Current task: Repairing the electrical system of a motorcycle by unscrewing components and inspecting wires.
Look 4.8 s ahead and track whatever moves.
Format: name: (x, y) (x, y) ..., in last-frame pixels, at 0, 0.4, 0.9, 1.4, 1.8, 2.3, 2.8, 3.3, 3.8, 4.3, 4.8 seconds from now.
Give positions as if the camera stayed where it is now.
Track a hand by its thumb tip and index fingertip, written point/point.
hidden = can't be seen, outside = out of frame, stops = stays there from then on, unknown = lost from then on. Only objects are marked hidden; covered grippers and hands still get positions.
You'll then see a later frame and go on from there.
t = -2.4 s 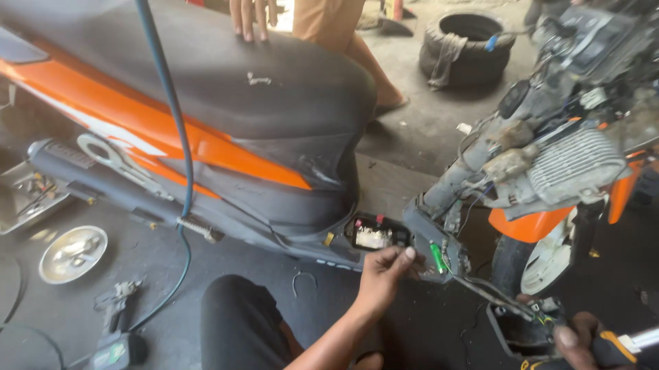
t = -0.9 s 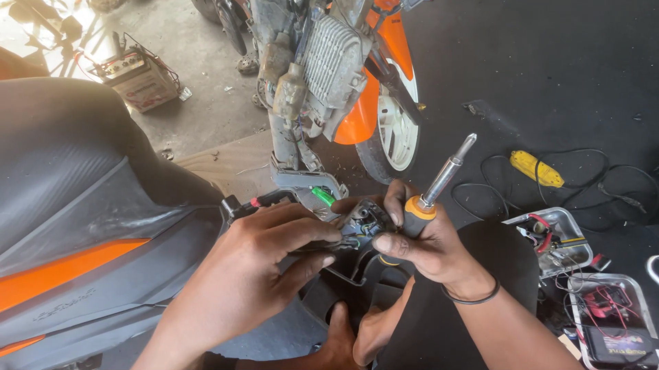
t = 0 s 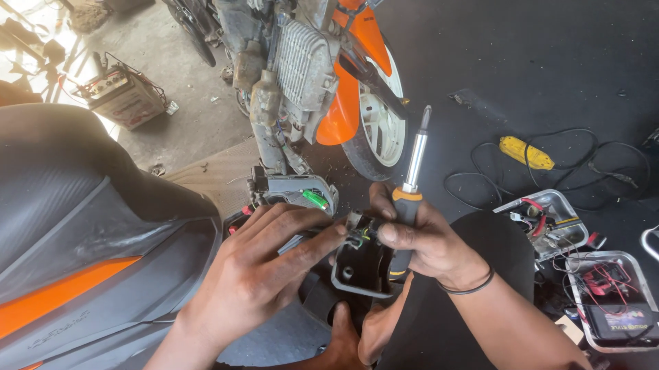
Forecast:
orange and black screwdriver: (408, 193) (413, 217) (406, 213) (391, 222) (381, 234) (374, 236) (379, 259) (384, 252) (405, 240) (416, 239) (412, 252)
black switch housing with wires: (362, 257) (350, 271) (355, 272) (349, 277) (340, 278) (336, 284) (347, 306) (353, 284) (376, 280) (385, 281) (375, 297)
left hand: (320, 247)/(342, 229) (318, 276)/(326, 256) (318, 270)/(335, 249) (315, 277)/(331, 258) (301, 291)/(323, 267) (306, 290)/(320, 273) (322, 301)/(337, 285) (328, 282)/(338, 272) (352, 278)/(356, 269) (344, 291)/(365, 271) (352, 287)/(358, 284)
right hand: (383, 231)/(394, 219) (375, 260)/(390, 240) (377, 258)/(388, 238) (375, 259)/(348, 236) (356, 262)/(328, 233) (348, 264)/(326, 235) (354, 281)/(336, 263) (348, 298)/(349, 250) (365, 277)/(367, 247) (376, 277)/(376, 245) (367, 288)/(371, 258)

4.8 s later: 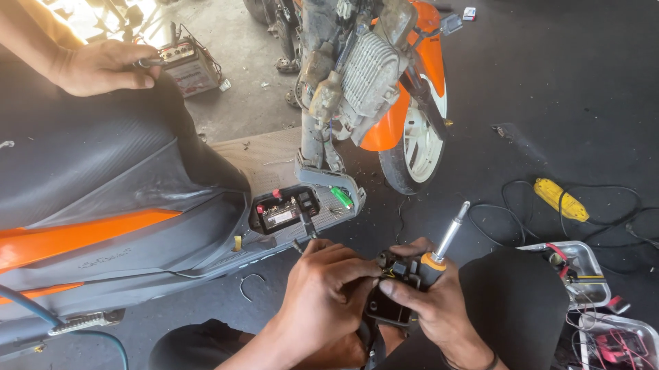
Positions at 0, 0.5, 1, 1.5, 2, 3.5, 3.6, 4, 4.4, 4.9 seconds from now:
orange and black screwdriver: (435, 260) (423, 275) (445, 279) hidden hidden (440, 275) (440, 276) (438, 280) (436, 278) (443, 275)
black switch housing with wires: (392, 292) (387, 297) (403, 309) (394, 296) (383, 282) (400, 303) (399, 303) (396, 304) (400, 307) (407, 303)
left hand: (374, 277)/(380, 275) (361, 285)/(370, 289) (381, 302)/(385, 290) (356, 264)/(362, 262) (364, 287)/(371, 269) (378, 329)/(375, 289) (386, 346)/(375, 292) (366, 306)/(373, 291) (386, 341)/(378, 296) (380, 292)/(390, 288)
right hand: (385, 283)/(393, 258) (376, 292)/(389, 271) (407, 296)/(407, 272) unknown

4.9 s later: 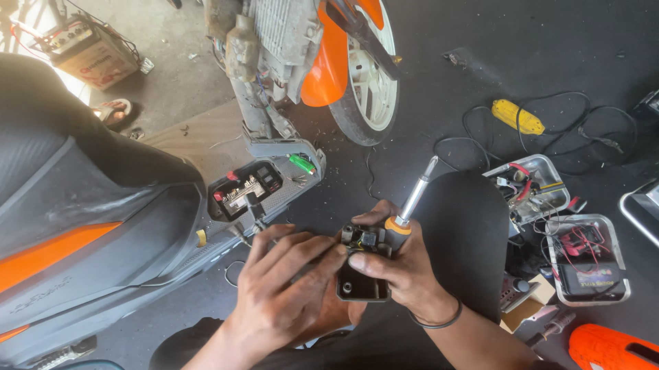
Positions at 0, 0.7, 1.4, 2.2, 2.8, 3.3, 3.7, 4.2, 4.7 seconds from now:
orange and black screwdriver: (399, 225) (402, 224) (396, 223) (393, 229) (397, 221) (402, 217) (392, 220) (405, 216) (435, 210)
black switch housing with wires: (364, 264) (363, 260) (361, 260) (362, 269) (375, 264) (383, 256) (379, 256) (386, 254) (412, 237)
left hand: (332, 261)/(341, 255) (337, 257)/(345, 253) (325, 259)/(347, 247) (324, 271)/(344, 261) (352, 276)/(355, 265) (367, 278)/(365, 251) (352, 272)/(358, 251) (349, 264)/(365, 249) (289, 299)/(284, 283)
right hand: (356, 258)/(361, 228) (358, 252)/(363, 223) (353, 258)/(359, 222) (350, 267)/(355, 233) (364, 265)/(363, 227) (373, 253)/(369, 224) (366, 255)/(359, 222) (373, 246)/(373, 221) (400, 233)/(402, 214)

